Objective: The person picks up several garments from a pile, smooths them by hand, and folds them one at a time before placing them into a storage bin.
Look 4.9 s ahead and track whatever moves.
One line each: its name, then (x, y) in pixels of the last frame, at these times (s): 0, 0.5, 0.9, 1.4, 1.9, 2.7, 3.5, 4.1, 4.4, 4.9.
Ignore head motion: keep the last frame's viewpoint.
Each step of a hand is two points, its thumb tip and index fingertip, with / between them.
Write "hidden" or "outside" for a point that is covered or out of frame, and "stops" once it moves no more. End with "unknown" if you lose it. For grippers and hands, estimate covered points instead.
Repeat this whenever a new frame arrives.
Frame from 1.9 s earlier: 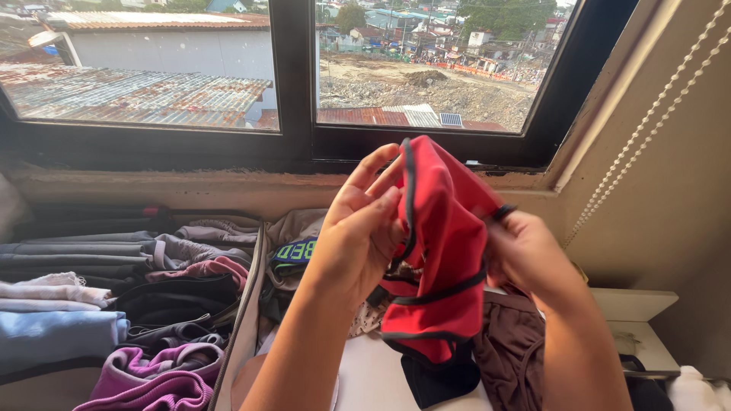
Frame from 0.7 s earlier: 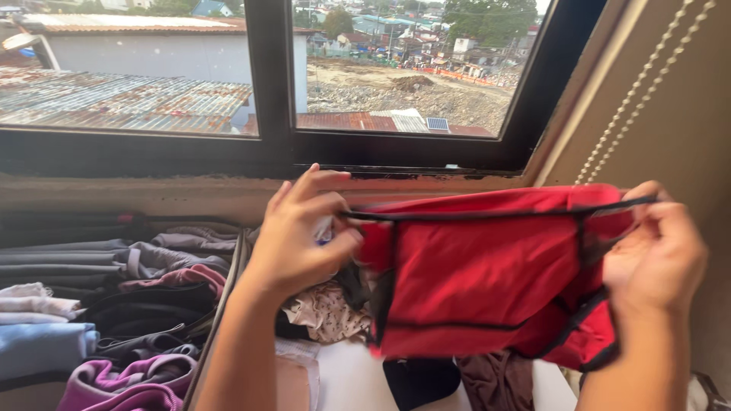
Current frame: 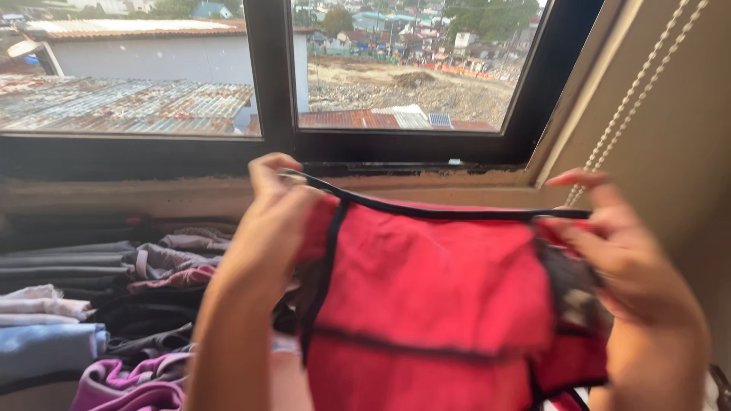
red sports bra with black trim: (434, 303) (427, 349) (405, 323) (418, 343) (427, 339) (426, 342) (423, 326) (421, 340) (423, 337) (478, 235)
left hand: (311, 187)/(295, 163) (430, 322)/(442, 287) (478, 323)/(483, 299) (483, 292)/(468, 280) (514, 345)/(550, 356) (353, 269)/(341, 263) (336, 254)/(321, 261) (353, 273)/(326, 255) (356, 270)/(350, 272) (357, 231)/(354, 240)
right hand: (572, 231)/(572, 192) (504, 313)/(504, 303) outside (630, 392)/(640, 404) outside/(606, 385) (485, 297)/(486, 283) (497, 227)/(493, 234) (470, 276)/(487, 235) (481, 269)/(473, 271) (625, 259)/(609, 261)

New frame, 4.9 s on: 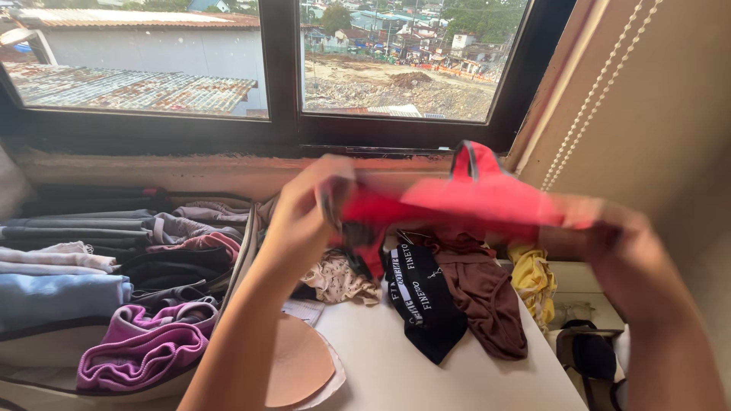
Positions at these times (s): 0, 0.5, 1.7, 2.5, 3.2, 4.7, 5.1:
red sports bra with black trim: (457, 203) (431, 356) (438, 347) (429, 343) (439, 363) (442, 361) (438, 352)
left hand: (353, 192)/(350, 200) (360, 309)/(361, 299) (405, 276)/(376, 262) (383, 242)/(376, 239) (362, 362)/(375, 348) (375, 330)/(384, 296) (368, 331)/(371, 286)
right hand: (583, 227)/(570, 230) (550, 389)/(494, 328) (473, 252)/(490, 229) (493, 254)/(492, 239) (533, 399)/(526, 394) (518, 322)/(530, 315) (494, 333)/(504, 295)

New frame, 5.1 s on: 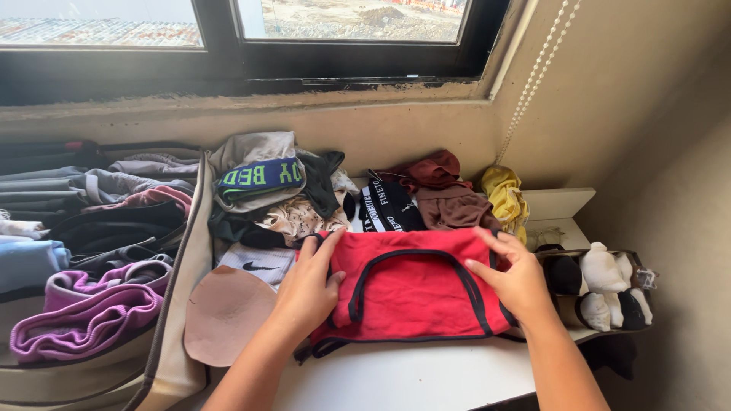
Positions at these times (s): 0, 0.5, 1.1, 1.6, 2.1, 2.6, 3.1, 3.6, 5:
red sports bra with black trim: (413, 288) (414, 286) (398, 285) (397, 281) (395, 283) (375, 291) (371, 287) (363, 288) (404, 294)
left hand: (340, 274)/(340, 229) (349, 265)/(349, 224) (482, 289)/(488, 256) (494, 291)/(485, 241) (465, 254)/(468, 233) (418, 237)/(411, 216) (380, 240)/(371, 228) (337, 249)/(313, 224) (406, 261)/(402, 235)
right hand: (468, 264)/(477, 226) (498, 280)/(506, 247) (512, 323)/(504, 318) (521, 293)/(525, 273) (484, 299)/(503, 241) (421, 319)/(401, 275) (411, 280)/(406, 243) (389, 302)/(381, 250) (425, 252)/(431, 225)

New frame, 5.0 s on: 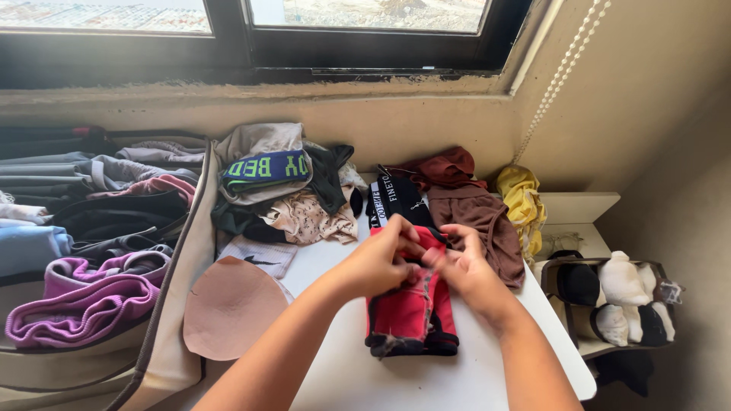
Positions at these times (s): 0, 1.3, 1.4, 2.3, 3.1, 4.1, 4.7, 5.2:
red sports bra with black trim: (409, 299) (413, 270) (409, 282) (369, 209) (361, 195) (98, 288) (113, 335) (112, 333)
left hand: (413, 266)/(409, 238) (399, 273)/(403, 272) (392, 267)/(398, 266) (351, 210)/(357, 198) (365, 221)/(346, 201) (56, 353)/(44, 332) (34, 395)/(73, 318) outside/(37, 333)
right hand: (432, 257)/(441, 229) (443, 239)/(425, 232) (420, 283)/(413, 265) (405, 216)/(386, 198) (403, 209)/(369, 199) (74, 323)/(57, 262) (115, 349)/(101, 326) (68, 376)/(50, 317)

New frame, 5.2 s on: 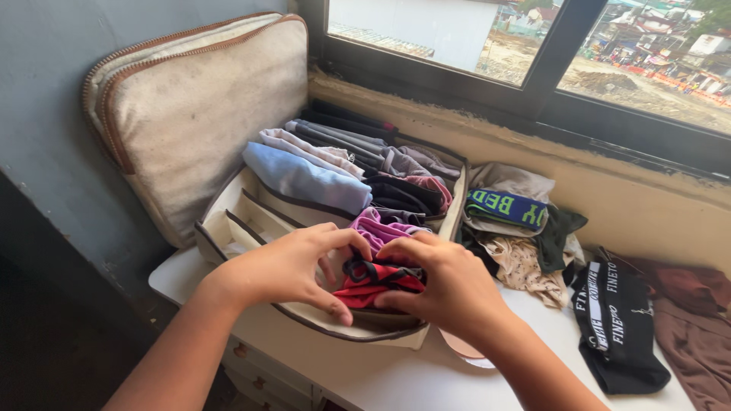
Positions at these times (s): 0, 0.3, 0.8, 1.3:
red sports bra with black trim: (375, 283) (378, 283) (341, 282) (341, 282)
left hand: (348, 318)/(359, 262) (355, 270)/(356, 246) (509, 257)/(497, 244) (665, 392)/(677, 350)
right hand: (382, 302)/(384, 257) (394, 280)/(398, 266) (525, 277)/(524, 265) (706, 395)/outside

